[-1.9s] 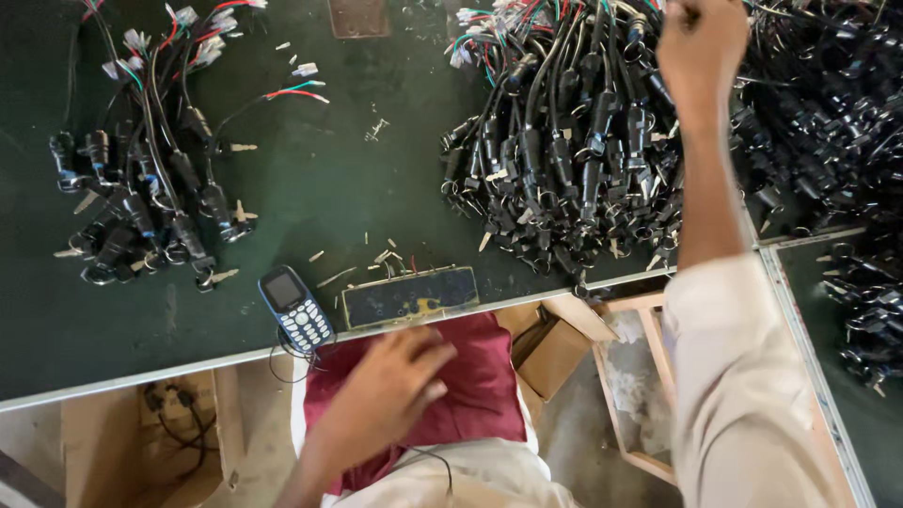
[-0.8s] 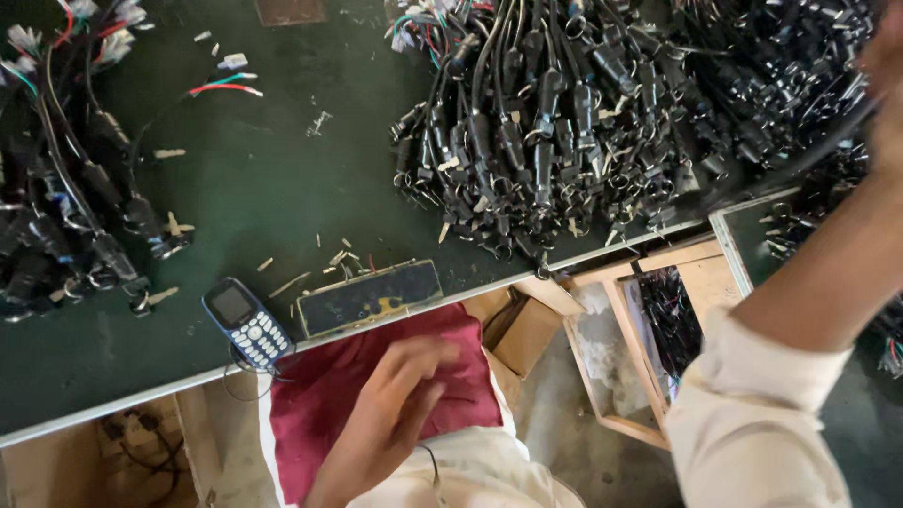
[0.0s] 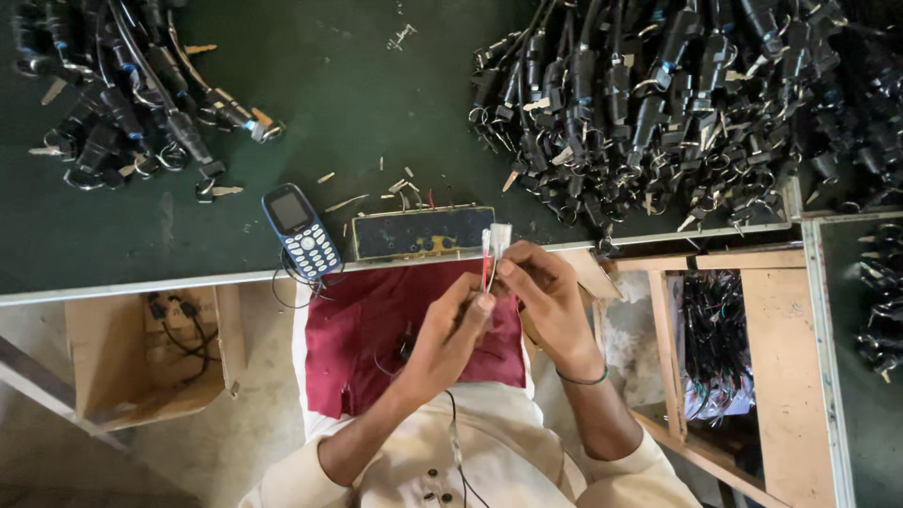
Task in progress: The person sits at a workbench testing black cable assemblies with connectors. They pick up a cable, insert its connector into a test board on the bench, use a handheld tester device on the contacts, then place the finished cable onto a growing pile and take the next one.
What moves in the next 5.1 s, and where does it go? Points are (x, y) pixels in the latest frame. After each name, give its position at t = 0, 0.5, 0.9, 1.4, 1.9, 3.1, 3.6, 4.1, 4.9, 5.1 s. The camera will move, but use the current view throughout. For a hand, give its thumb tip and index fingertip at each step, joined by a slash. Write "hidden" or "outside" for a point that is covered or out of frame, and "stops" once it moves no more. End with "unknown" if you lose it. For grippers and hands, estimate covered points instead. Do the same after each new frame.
black ignition switch cable with key: (477, 310) (456, 325) (468, 315) (472, 311) (448, 320) (442, 308) (439, 294) (439, 292) (436, 316) (432, 316)
left hand: (489, 300)/(496, 304) (469, 289)/(483, 297) (480, 276)/(493, 285) (475, 268)/(485, 277) (461, 287)/(466, 290) (439, 266)/(441, 274) (443, 258)/(438, 260) (442, 259)/(438, 257) (425, 268)/(421, 269) (425, 267)/(422, 271)
right hand: (507, 265)/(501, 265) (485, 272)/(491, 235) (511, 250)/(497, 232) (518, 256)/(501, 252) (481, 268)/(465, 271) (480, 261)/(471, 281) (471, 266)/(469, 288) (465, 258)/(465, 283) (441, 261)/(440, 265) (441, 260)/(438, 263)

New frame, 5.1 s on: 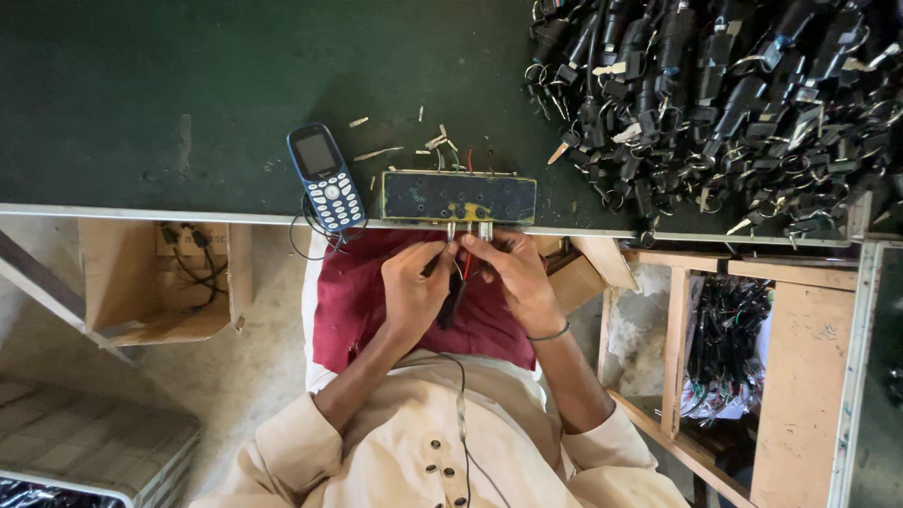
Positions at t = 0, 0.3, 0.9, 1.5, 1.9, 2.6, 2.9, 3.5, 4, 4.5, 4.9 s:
black ignition switch cable with key: (451, 301) (450, 301) (449, 300) (443, 299) (449, 260) (456, 302) (514, 300) (524, 294) (518, 301) (497, 298) (494, 297)
left hand: (452, 246)/(447, 249) (450, 246)/(445, 250) (439, 243)/(436, 248) (436, 232)/(434, 234) (476, 248)/(486, 262) (458, 230)/(473, 242) (457, 237)/(442, 238) (516, 323)/(508, 287) (517, 316)/(502, 294) (512, 315)/(504, 286) (502, 314)/(503, 276)
right hand: (469, 240)/(465, 242) (469, 239)/(464, 241) (470, 240)/(467, 241) (471, 242)/(466, 243) (504, 249)/(489, 243) (480, 297)/(460, 268) (528, 309)/(528, 288) (555, 284)/(543, 278) (579, 304)/(577, 278) (561, 273)/(552, 214) (562, 264)/(547, 210)

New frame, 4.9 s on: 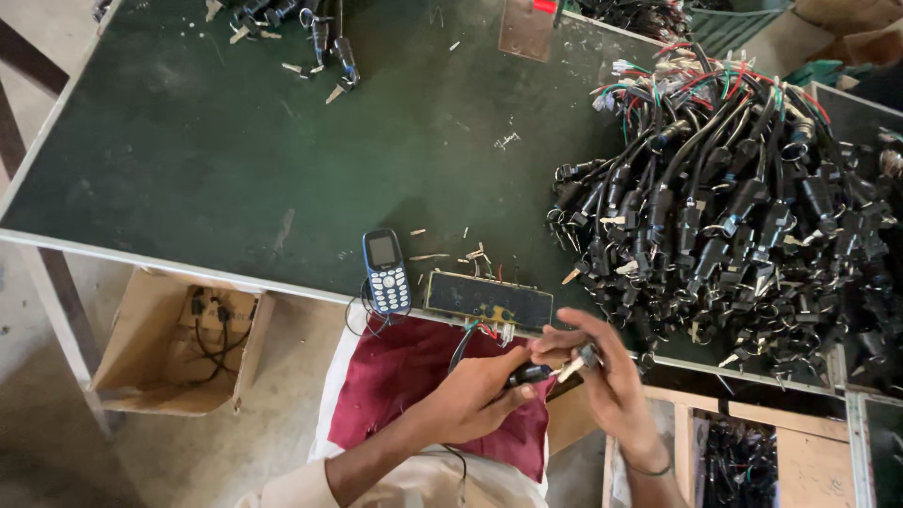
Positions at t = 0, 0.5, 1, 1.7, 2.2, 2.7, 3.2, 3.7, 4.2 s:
black ignition switch cable with key: (528, 374) (528, 380) (514, 446) (237, 162) stops
black ignition switch cable with key: hidden hidden hidden hidden outside (481, 329) (492, 353) (488, 356) (493, 366)
left hand: (531, 391)/(532, 361) (529, 400)/(535, 369) (498, 456)/(525, 433) (219, 211)/(214, 185) (229, 201)/(189, 171) (486, 335)/(502, 333) (499, 352)/(512, 350) (495, 339)/(508, 345) (501, 358)/(503, 367)
right hand: (579, 358)/(570, 312) (568, 387)/(542, 325) (638, 435)/(630, 350) (894, 213)/outside outside (552, 348)/(530, 332) (537, 323)/(528, 309) (552, 332)/(534, 317) (518, 337)/(512, 338)

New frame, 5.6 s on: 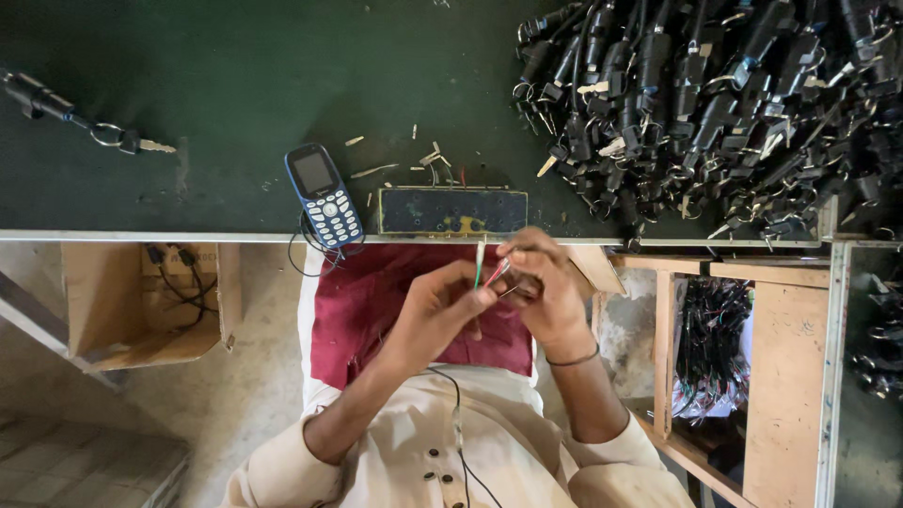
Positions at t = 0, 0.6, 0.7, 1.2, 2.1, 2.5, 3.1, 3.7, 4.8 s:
black ignition switch cable with key: (476, 303) (459, 301) (462, 300) (464, 296) (457, 305) (453, 299) (449, 302) (442, 302) (437, 296)
left hand: (485, 289)/(492, 292) (466, 267)/(463, 288) (466, 267)/(463, 291) (467, 261)/(467, 280) (451, 262)/(447, 278) (449, 250)/(444, 266) (440, 256)/(438, 278) (439, 247)/(438, 270) (446, 240)/(463, 245)
right hand: (516, 259)/(507, 258) (509, 264)/(499, 246) (510, 260)/(499, 252) (499, 267)/(491, 276) (472, 252)/(467, 253) (474, 253)/(468, 257) (471, 251)/(466, 257) (472, 253)/(469, 260) (452, 291)/(449, 270)

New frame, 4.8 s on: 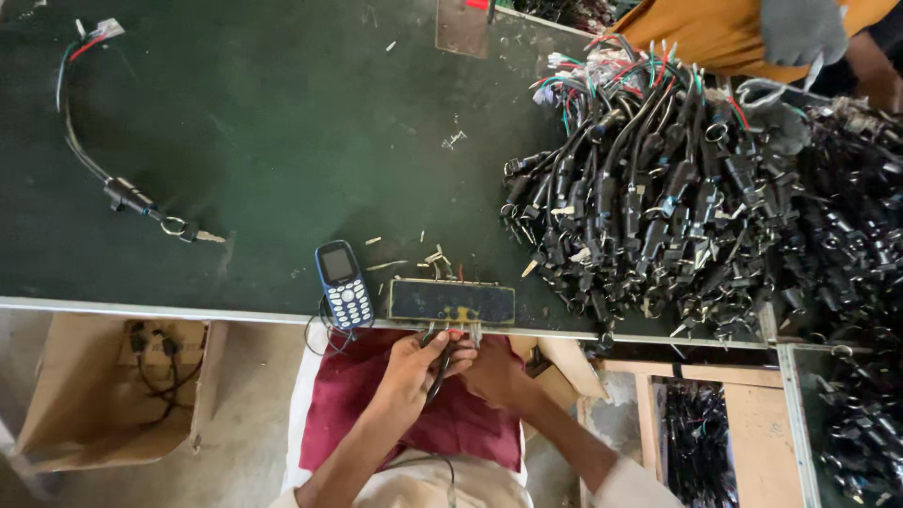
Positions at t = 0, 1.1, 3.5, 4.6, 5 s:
black ignition switch cable with key: (437, 378) (549, 398) hidden (164, 159) (158, 167)
left hand: (449, 325)/(464, 330) (530, 430)/(538, 381) (299, 335)/(309, 312) (174, 147)/(175, 143) (396, 296)/(411, 272)
right hand: (450, 376)/(449, 356) (569, 416)/(562, 395) (492, 235)/(486, 230) unknown

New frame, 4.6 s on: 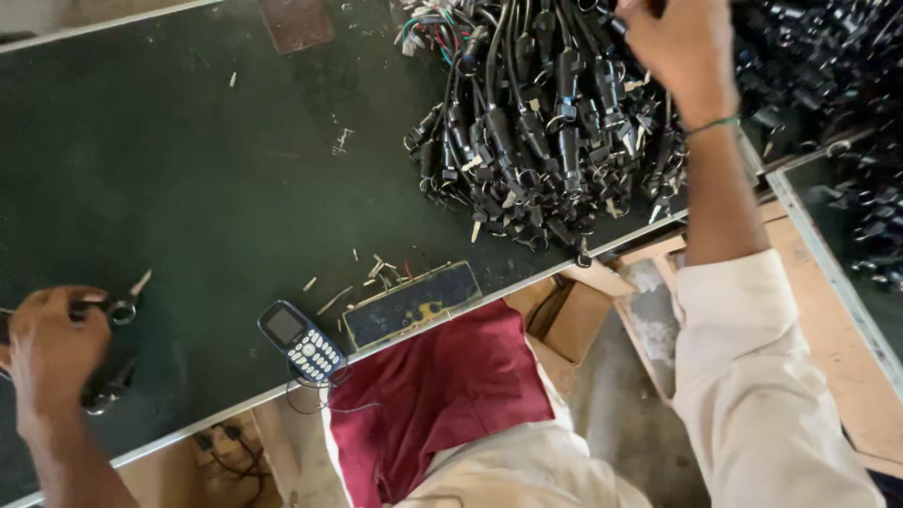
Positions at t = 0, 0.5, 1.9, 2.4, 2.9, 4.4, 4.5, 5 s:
black ignition switch cable with key: (85, 306) (59, 332) stops
black ignition switch cable with key: hidden (545, 75) hidden hidden hidden (457, 419) (458, 418) (462, 398)
left hand: (91, 289)/(91, 283) (356, 329)/(357, 300) unknown

